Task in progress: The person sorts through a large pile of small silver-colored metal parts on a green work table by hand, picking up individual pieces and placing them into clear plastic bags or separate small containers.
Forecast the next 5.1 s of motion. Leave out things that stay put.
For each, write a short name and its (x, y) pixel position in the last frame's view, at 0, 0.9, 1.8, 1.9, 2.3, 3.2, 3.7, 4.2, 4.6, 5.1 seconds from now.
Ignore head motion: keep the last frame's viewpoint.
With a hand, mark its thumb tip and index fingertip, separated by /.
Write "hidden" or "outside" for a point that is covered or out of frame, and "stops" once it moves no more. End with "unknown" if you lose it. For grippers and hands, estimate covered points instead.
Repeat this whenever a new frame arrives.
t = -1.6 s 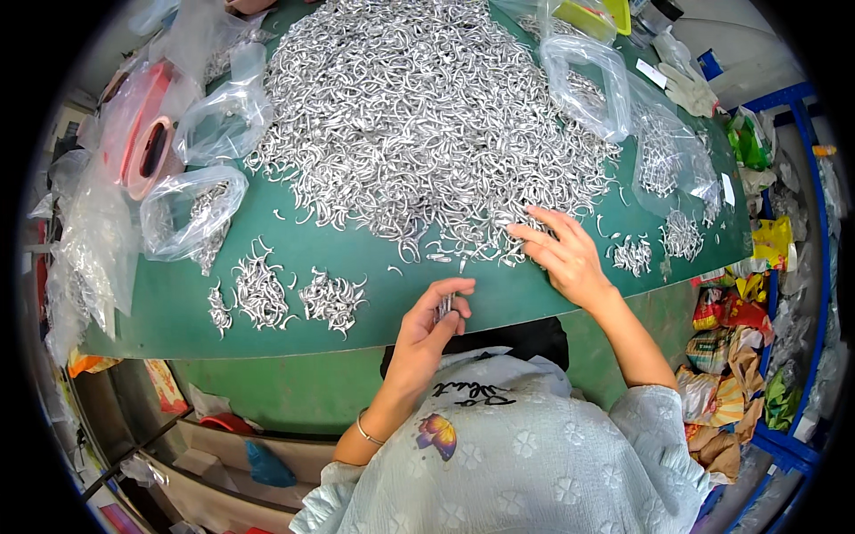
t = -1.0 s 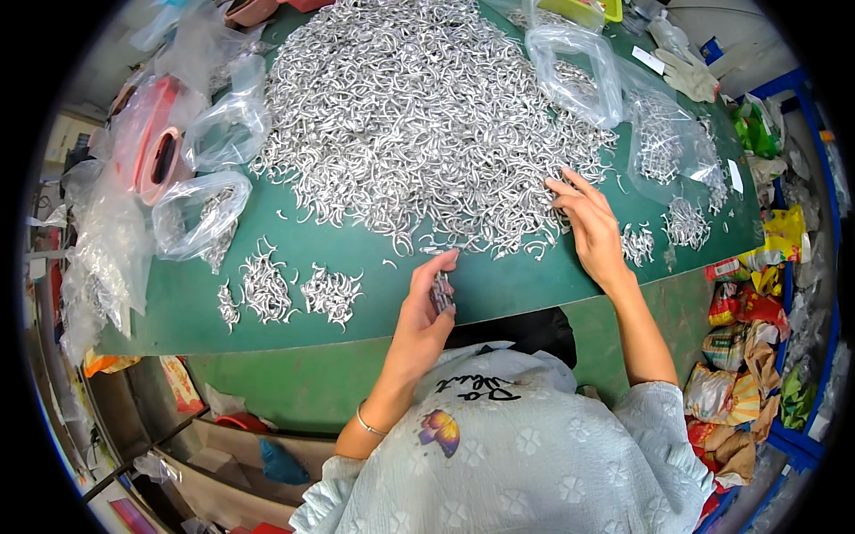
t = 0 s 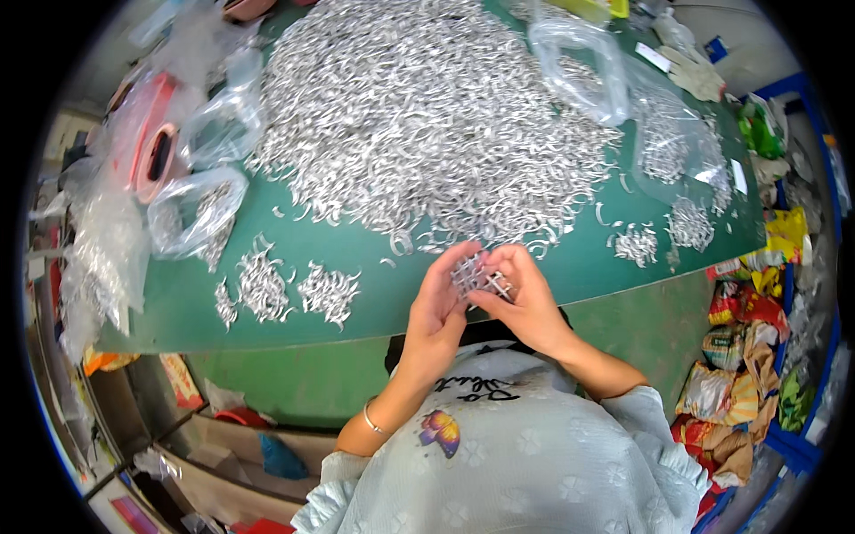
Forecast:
left hand: (471, 305)/(466, 243) (462, 276)/(474, 238) (433, 157)/(444, 127) (428, 168)/(443, 138) (451, 165)/(463, 126) (454, 270)/(462, 236) (430, 227)/(428, 208) (432, 247)/(430, 214) (446, 296)/(447, 270) (441, 298)/(440, 271)
right hand: (471, 295)/(484, 265) (673, 147)/(684, 126) (475, 198)/(474, 136) (477, 207)/(470, 153) (472, 202)/(473, 141) (493, 253)/(484, 212) (515, 183)/(517, 154) (499, 230)/(490, 205) (512, 273)/(505, 250) (490, 264)/(483, 236)

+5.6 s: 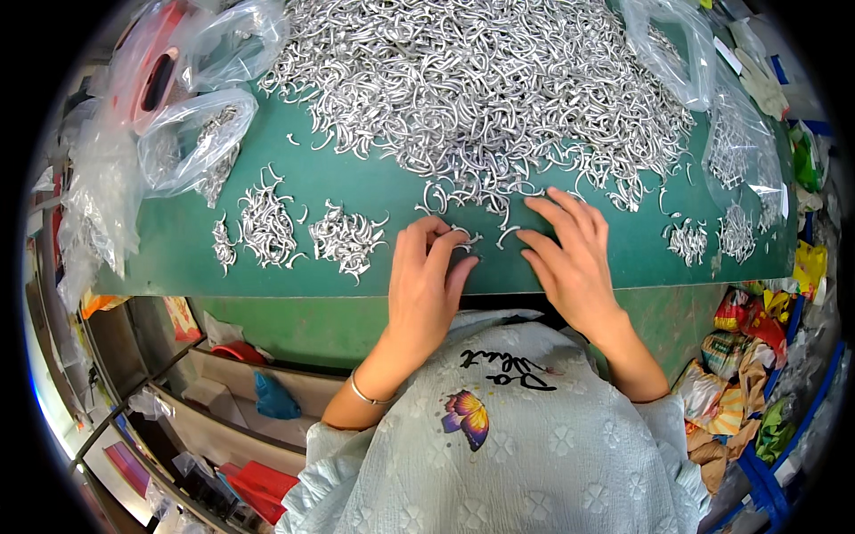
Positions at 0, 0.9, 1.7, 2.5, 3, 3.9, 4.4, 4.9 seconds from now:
small bunch of curved silver metal parts: (466, 242) (457, 250) (450, 257) (438, 258) (438, 263) (469, 280) (488, 274) (452, 289)
left hand: (468, 263)/(458, 229) (457, 277)/(438, 234) (457, 271)/(447, 248) (426, 267)/(425, 253) (433, 270)/(433, 250) (462, 285)/(462, 271) (477, 279)/(480, 266) (442, 291)/(443, 283)
right hand: (535, 251)/(532, 228) (495, 259)/(489, 240) (485, 255)/(476, 233) (486, 252)/(482, 243) (460, 283)/(454, 265) (525, 255)/(523, 238) (524, 250)/(522, 232) (466, 269)/(454, 252)

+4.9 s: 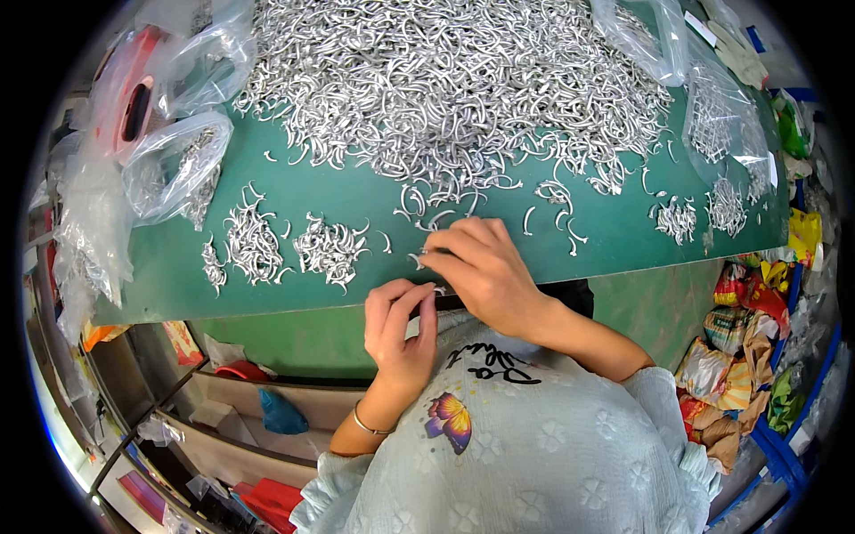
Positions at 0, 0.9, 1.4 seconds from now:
small bunch of curved silver metal parts: (440, 290) (471, 273) (488, 256)
left hand: (430, 293)/(429, 284) (457, 280)/(460, 269) (476, 266)/(481, 250)
right hand: (451, 268)/(438, 253) (547, 224)/(554, 215) (537, 204)/(544, 190)

